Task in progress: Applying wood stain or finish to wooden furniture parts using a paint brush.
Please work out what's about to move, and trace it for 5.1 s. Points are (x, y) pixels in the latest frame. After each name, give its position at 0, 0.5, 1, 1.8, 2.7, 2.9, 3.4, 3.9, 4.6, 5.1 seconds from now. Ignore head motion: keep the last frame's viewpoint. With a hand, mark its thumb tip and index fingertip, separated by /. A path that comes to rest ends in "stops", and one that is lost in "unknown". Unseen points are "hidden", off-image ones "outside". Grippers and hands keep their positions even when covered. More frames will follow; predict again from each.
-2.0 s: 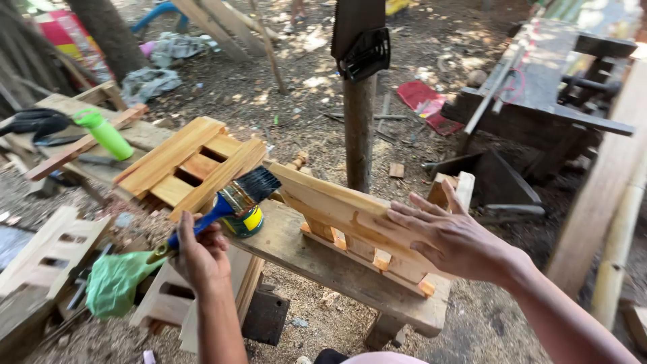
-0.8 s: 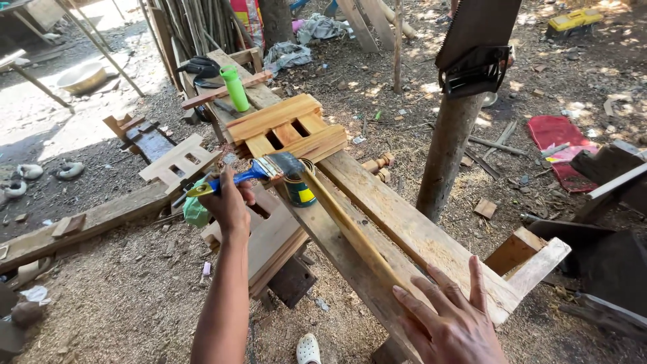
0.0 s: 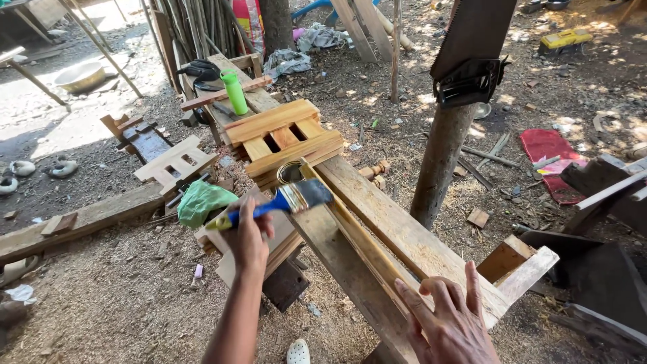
blue-handled paint brush: (275, 204) (310, 197) (373, 266) (396, 250) (351, 229) (382, 242) (371, 248) (382, 244) (365, 234) (316, 167)
slotted wooden furniture panel: (364, 246) (399, 248) (416, 242) (413, 241) (416, 246) (419, 242) (411, 240) (406, 225) (406, 231) (408, 231)
left hand: (250, 197)/(255, 208) (283, 186)/(287, 197) (345, 245)/(344, 257) (373, 223)/(366, 239) (333, 218)/(331, 230) (358, 227)/(355, 237) (348, 249)/(350, 255) (362, 251)/(365, 242) (352, 248)/(359, 253) (307, 177)/(308, 175)
right hand: (415, 318)/(394, 277) (443, 306)/(465, 263) (465, 332)/(505, 266) (486, 336)/(500, 264) (501, 331)/(517, 260) (504, 330)/(520, 255) (534, 300)/(511, 259) (532, 282)/(505, 262) (533, 290)/(512, 274) (541, 287)/(521, 271)

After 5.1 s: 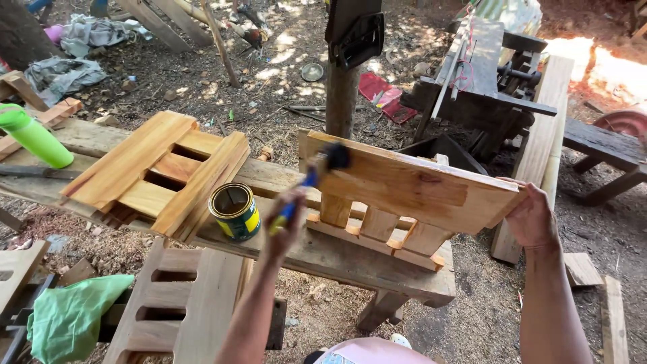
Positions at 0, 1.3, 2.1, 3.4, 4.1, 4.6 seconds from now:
blue-handled paint brush: (308, 182) (393, 246) (383, 231) (357, 240) (465, 268) (366, 206)
left hand: (304, 198)/(303, 196) (389, 264)/(393, 263) (383, 248)/(384, 247) (358, 256)/(359, 263) (461, 281)/(462, 280) (367, 219)/(363, 213)
right hand: (532, 183)/(504, 179) (529, 180)/(502, 174) (530, 178)/(507, 173) (532, 181)/(507, 174) (527, 183)/(501, 178) (520, 176)/(493, 170)

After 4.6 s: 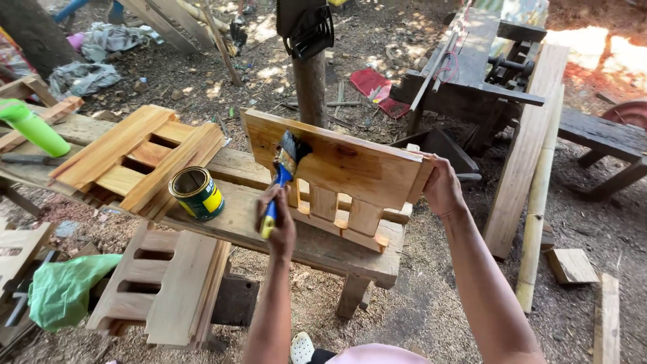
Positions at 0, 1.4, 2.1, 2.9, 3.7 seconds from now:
blue-handled paint brush: (280, 182) (367, 204) (367, 251) (297, 214) (224, 225)
left hand: (280, 193)/(277, 188) (361, 225)/(363, 225) (362, 263)/(362, 261) (299, 226)/(300, 225) (223, 235)/(221, 232)

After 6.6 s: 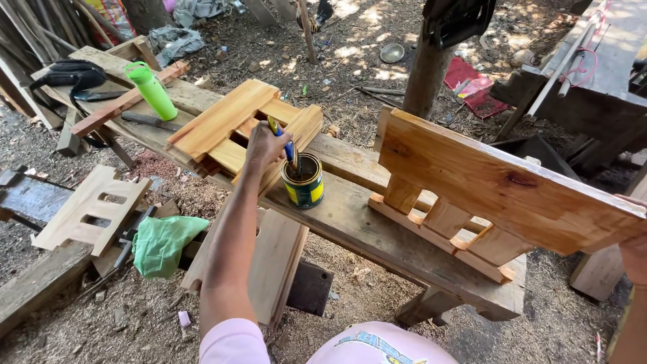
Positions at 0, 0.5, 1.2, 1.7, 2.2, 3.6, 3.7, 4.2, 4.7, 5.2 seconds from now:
blue-handled paint brush: (288, 149) (285, 148) (285, 149) (282, 150) (274, 158) (566, 287) (521, 264) (476, 241) (437, 212) (462, 248)
slotted wooden furniture panel: hidden hidden (484, 198) (487, 198) (487, 195) (513, 196) (507, 200) (489, 192) (486, 189) (475, 187)
left hand: (291, 133)/(286, 137) (287, 133)/(282, 138) (289, 133)/(284, 138) (283, 134)/(280, 144) (269, 140)/(266, 145) (562, 305)/(560, 302) (511, 277)/(510, 273) (485, 265)/(487, 260) (436, 230)/(439, 229) (459, 260)/(463, 250)

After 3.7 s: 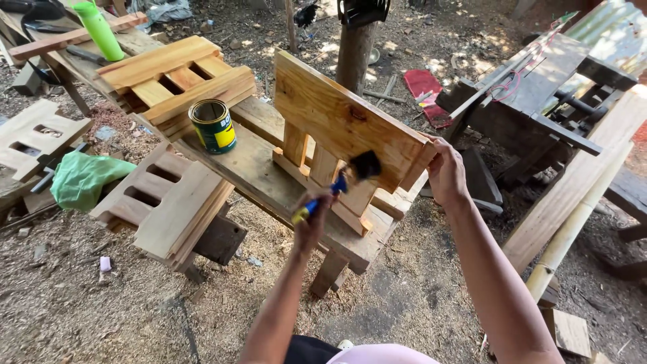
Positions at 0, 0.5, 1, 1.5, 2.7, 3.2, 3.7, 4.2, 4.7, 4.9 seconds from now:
blue-handled paint brush: (338, 186) (324, 175) (287, 142) (308, 177) (246, 111) (343, 156) (325, 140) (300, 123) (300, 96) (257, 63)
slotted wooden furniture panel: (342, 136) (338, 133) (344, 136) (345, 138) (338, 134) (336, 126) (336, 131) (332, 139) (329, 138) (338, 140)
left hand: (327, 195)/(328, 193) (327, 195)/(331, 192) (285, 157)/(286, 155) (304, 187)/(307, 178) (255, 126)/(258, 127) (332, 169)/(334, 167) (321, 160)/(324, 157) (288, 112)/(292, 116) (283, 75)/(283, 82) (241, 39)/(239, 47)
right hand: (439, 142)/(423, 136) (439, 146)/(423, 139) (446, 149)/(431, 141) (444, 151)/(430, 147) (439, 149)/(424, 144) (437, 141)/(420, 133) (435, 144)/(420, 137) (428, 156)/(414, 149) (421, 156)/(406, 149) (421, 156)/(406, 147)

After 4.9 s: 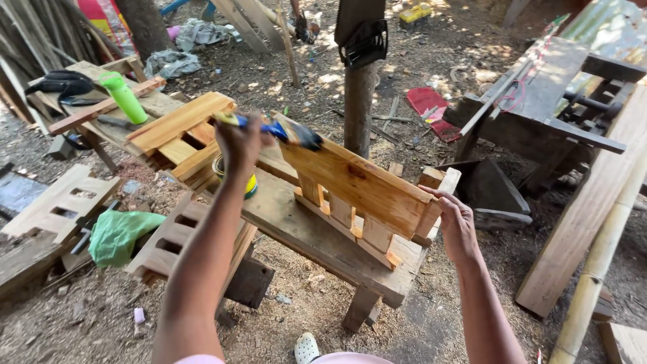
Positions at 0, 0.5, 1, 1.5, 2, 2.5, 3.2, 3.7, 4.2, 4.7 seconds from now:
blue-handled paint brush: (271, 128) (259, 103) (319, 195) (410, 248) (393, 231) (362, 210) (364, 216) (379, 231) (411, 272) (408, 277)
slotted wooden furniture panel: (356, 190) (353, 189) (360, 183) (365, 173) (364, 181) stops
left hand: (255, 110)/(254, 117) (240, 81)/(231, 85) (321, 200)/(321, 200) (404, 266)/(403, 263) (379, 240)/(380, 240) (357, 224)/(359, 221) (362, 232)/(364, 228) (365, 243)/(366, 238) (411, 285)/(410, 284) (399, 283)/(403, 281)
right hand: (443, 198)/(425, 190) (446, 193)/(428, 186) (459, 190)/(444, 187) (459, 185)/(441, 178) (457, 184)/(441, 177) (458, 186)/(442, 179) (458, 184)/(441, 178) stops

